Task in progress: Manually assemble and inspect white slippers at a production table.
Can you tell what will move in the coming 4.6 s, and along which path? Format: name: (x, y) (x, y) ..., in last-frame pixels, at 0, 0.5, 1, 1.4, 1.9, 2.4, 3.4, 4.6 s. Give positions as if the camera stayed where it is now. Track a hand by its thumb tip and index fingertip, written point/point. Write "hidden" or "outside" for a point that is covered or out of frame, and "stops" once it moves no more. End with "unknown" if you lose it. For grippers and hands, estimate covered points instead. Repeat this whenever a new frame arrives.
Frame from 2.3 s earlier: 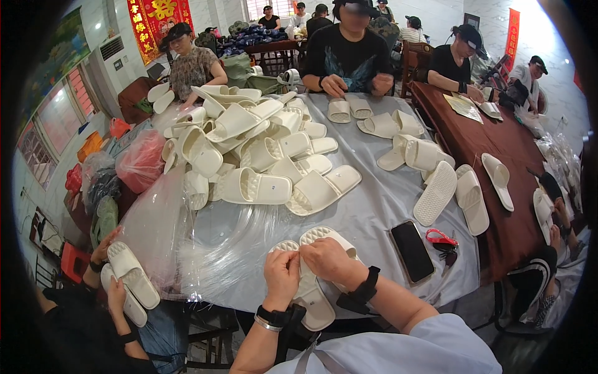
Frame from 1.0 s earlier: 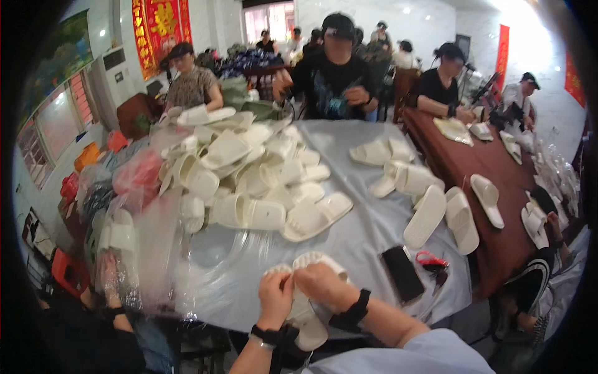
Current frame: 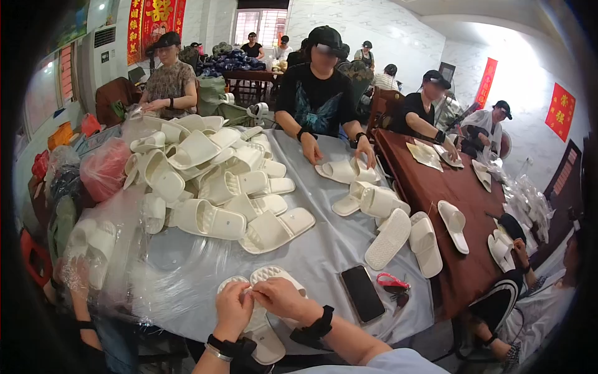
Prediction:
white slipper: (256, 325) (252, 321) (255, 331) (267, 328) (263, 335) (191, 107) (167, 149) (167, 149)
white slipper: (284, 294) (285, 299) (298, 291) (304, 298) (293, 294) (225, 169) (200, 169) (200, 169)
white slipper: (425, 244) (425, 244) (425, 244) (425, 244) (425, 244) (425, 244) (425, 244) (341, 242)
white slipper: (453, 225) (453, 225) (453, 225) (453, 225) (453, 225) (453, 225) (453, 225) (374, 251)
left hand: (250, 294)/(248, 286) (257, 290)/(247, 281) (258, 302)/(248, 279) (267, 298)/(257, 280) (270, 304)/(270, 298) (160, 146)/(175, 143) (257, 285)/(258, 284) (255, 285)/(257, 282)
right hand: (255, 296)/(258, 293) (292, 293)/(295, 279) (308, 281)/(312, 277) (314, 291)/(318, 285) (328, 291)/(328, 278) (344, 285)/(348, 277) (432, 240)/(448, 217) (379, 259)/(381, 251)

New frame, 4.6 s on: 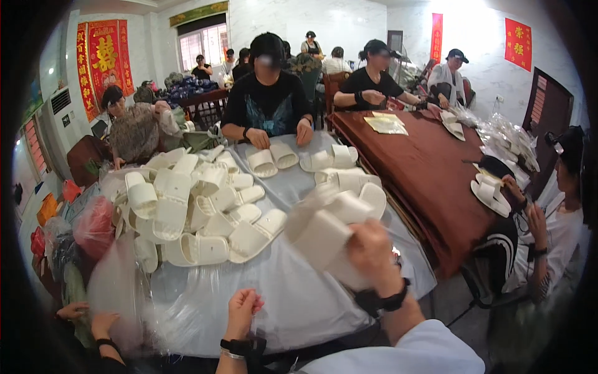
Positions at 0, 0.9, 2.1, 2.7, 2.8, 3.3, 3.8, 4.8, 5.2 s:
white slipper: (316, 234) (260, 310) (263, 315) stops
white slipper: (344, 234) (292, 289) (289, 290) (291, 295) stops
left hand: (253, 295)/(254, 292) (261, 301)/(255, 289) (231, 257)/(228, 255) (261, 280)/(261, 272) (261, 277)/(259, 270) (246, 271)/(245, 269) (252, 273)/(252, 272) (259, 279)/(257, 280) (259, 277)/(259, 278)
right hand: (353, 240)/(353, 232) (319, 293)/(313, 288) (299, 306)/(291, 287) (264, 279)/(259, 272) stops

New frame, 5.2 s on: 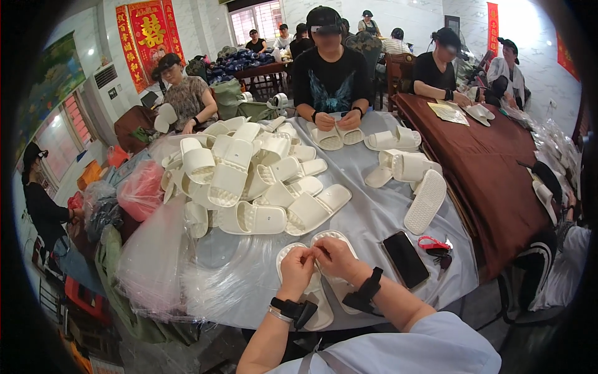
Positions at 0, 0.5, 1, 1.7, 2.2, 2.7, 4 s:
left hand: (311, 252)/(312, 252) (307, 247)/(306, 245) (294, 247)/(296, 248) (304, 248)/(307, 252) (306, 248)/(307, 250) (308, 247)/(309, 248) (304, 249)/(305, 250)

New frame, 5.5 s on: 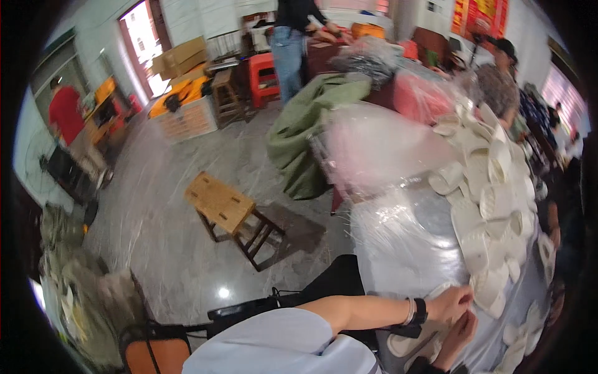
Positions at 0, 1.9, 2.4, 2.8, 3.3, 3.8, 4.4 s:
left hand: (467, 304)/(466, 299) (457, 304)/(456, 304) (455, 299)/(454, 301) (456, 300)/(454, 302) (455, 299)/(450, 301) (455, 299)/(450, 300) (457, 287)/(454, 291)
right hand: (466, 313)/(465, 312) (455, 311)/(456, 310) (454, 311)/(453, 312) (455, 309)/(461, 305) (453, 309)/(455, 311) stops

